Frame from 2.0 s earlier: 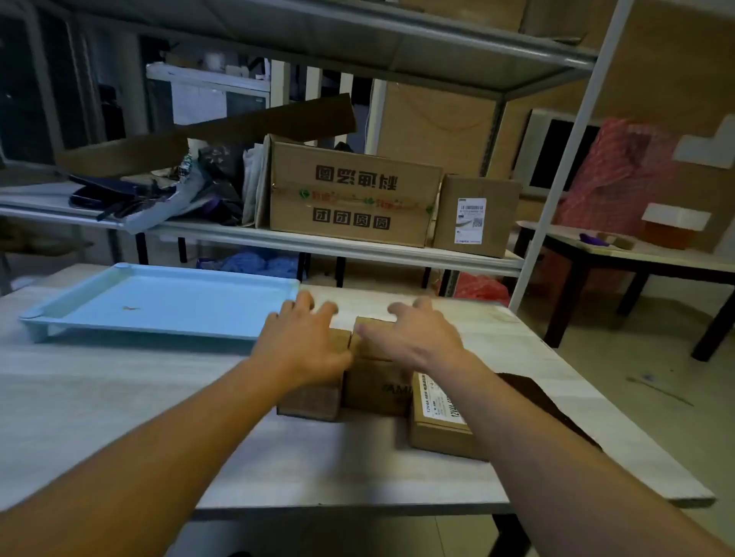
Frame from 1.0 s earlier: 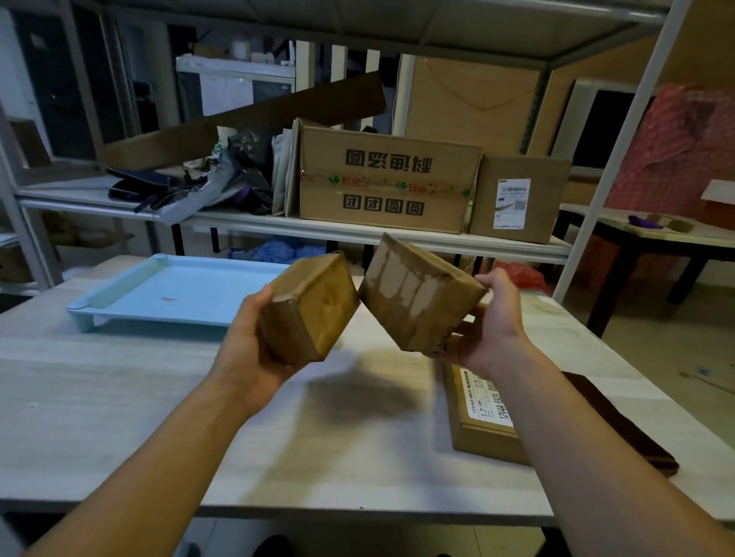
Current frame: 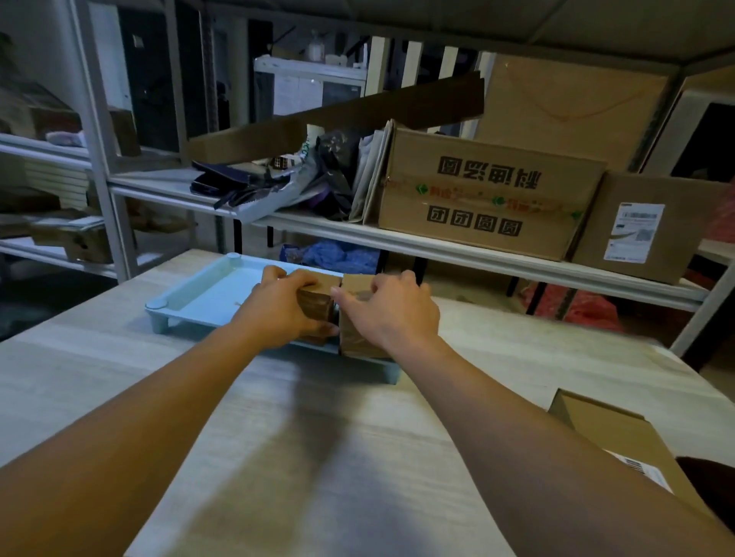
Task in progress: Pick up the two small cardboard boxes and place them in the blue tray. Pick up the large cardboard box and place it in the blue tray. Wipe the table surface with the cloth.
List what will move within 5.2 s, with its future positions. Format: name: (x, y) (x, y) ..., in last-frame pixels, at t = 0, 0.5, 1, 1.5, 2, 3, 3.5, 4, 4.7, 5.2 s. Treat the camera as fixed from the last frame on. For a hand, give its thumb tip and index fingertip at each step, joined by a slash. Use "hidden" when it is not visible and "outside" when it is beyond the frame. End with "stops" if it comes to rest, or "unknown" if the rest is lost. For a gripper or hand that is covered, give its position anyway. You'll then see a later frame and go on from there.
small taped cardboard box with lettering: (362, 316) (386, 318) (372, 316) stops
large flat cardboard box with white label: (620, 448) (620, 448) (616, 481) (592, 402) (472, 328) (236, 308) (218, 303) stops
dark brown cloth: (710, 485) (710, 485) (710, 485) (710, 485) (710, 485) (710, 485) (710, 485) (718, 523) (544, 471) (609, 440)
left hand: (340, 334)/(319, 282) (407, 347)/(413, 306) (577, 477)/(563, 416) (553, 429)/(537, 381) (502, 432)/(469, 350) (213, 328)/(230, 335) (426, 381)/(433, 373) (668, 482)/(668, 455) (572, 471)/(566, 427) (530, 434)/(519, 399)
right hand: (334, 283)/(374, 290) (458, 305)/(468, 296) (581, 481)/(638, 463) (709, 395)/(609, 396) (564, 318)/(485, 316) (222, 314)/(245, 282) (437, 376)/(447, 343) outside/(725, 472) (573, 499)/(552, 439) (604, 430)/(604, 395)

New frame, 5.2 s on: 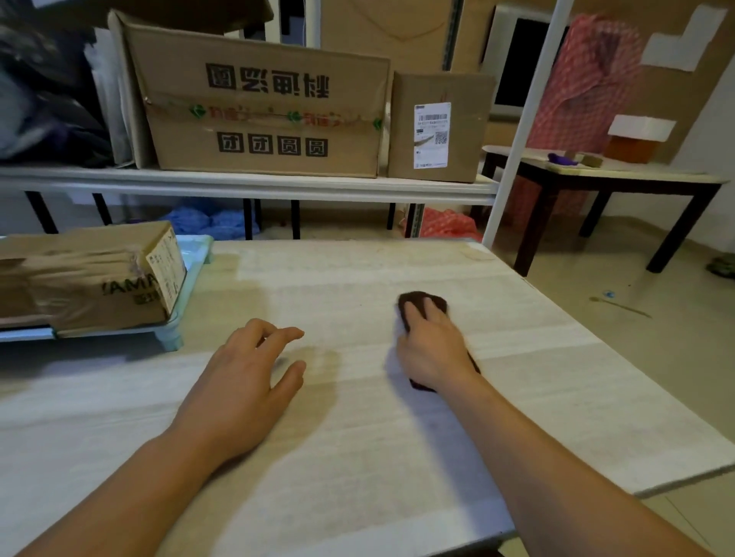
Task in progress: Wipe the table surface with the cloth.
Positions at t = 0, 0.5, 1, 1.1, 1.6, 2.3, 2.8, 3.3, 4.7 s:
dark brown cloth: (434, 335) (413, 307) (321, 329) (326, 301) (277, 387) (66, 500) outside (348, 441) (390, 431)
left hand: (303, 360)/(303, 327) (279, 346)/(277, 314) (260, 336)/(253, 302) (250, 328)/(241, 296) (221, 310)/(228, 292) outside/(36, 391) outside (240, 476)/(245, 422) (348, 381)/(365, 365)
right hand: (403, 331)/(407, 298) (401, 305)/(397, 277) (329, 340)/(296, 305) (322, 306)/(307, 276) (304, 404)/(244, 366) (62, 540)/(37, 451) outside (347, 475)/(319, 406) (437, 415)/(447, 370)

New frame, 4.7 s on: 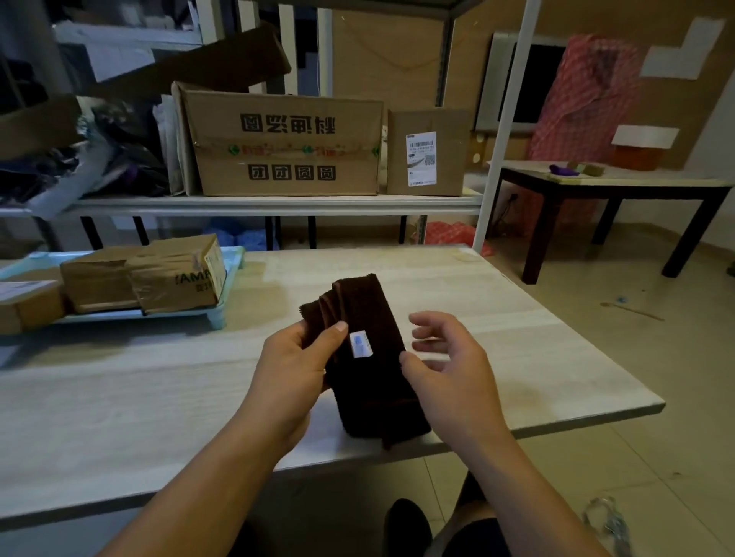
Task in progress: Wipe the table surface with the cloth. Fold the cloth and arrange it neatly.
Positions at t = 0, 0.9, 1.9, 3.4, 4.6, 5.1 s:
dark brown cloth: (367, 358) (310, 326) (315, 357) (298, 341) (310, 289) (387, 303)
left hand: (339, 324)/(351, 315) (243, 335)/(258, 338) (299, 340)/(300, 305) (254, 351)/(253, 322) (272, 300)/(269, 281) (285, 311)/(289, 292)
right hand: (399, 349)/(404, 318) (376, 353)/(358, 332) (320, 329)/(322, 294) (280, 364)/(263, 343) (290, 290)/(286, 277) (377, 303)/(368, 287)

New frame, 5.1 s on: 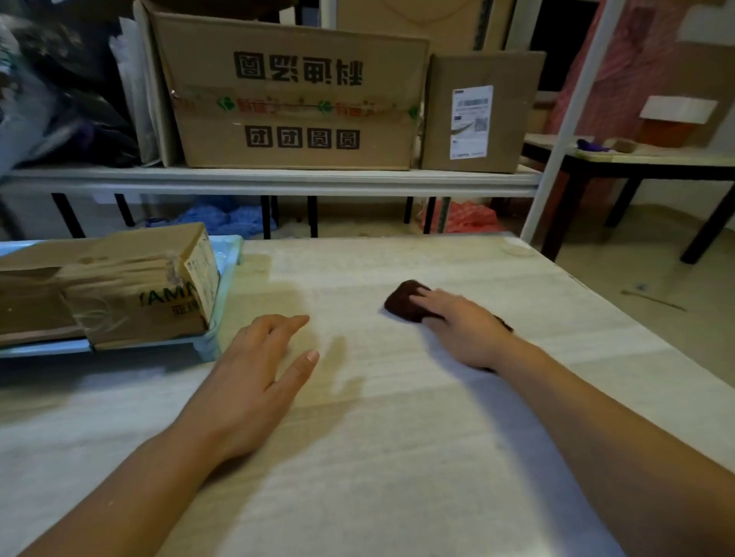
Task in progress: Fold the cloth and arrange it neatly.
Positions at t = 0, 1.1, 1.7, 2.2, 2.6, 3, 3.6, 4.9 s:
dark brown cloth: (436, 317) (490, 458) (149, 525) (366, 555) (484, 527) (496, 524) (501, 540) (622, 453)
left hand: (311, 348)/(312, 311) (335, 467)/(331, 396) (9, 539)/(41, 464) outside/(210, 487) outside/(398, 474) outside/(452, 457) outside/(480, 481) (630, 515)/(591, 455)
right hand: (423, 317)/(408, 294) (448, 465)/(447, 395) outside/(71, 488) outside/(318, 514) outside/(442, 449) outside/(451, 501) outside/(496, 546) (713, 520)/(635, 449)

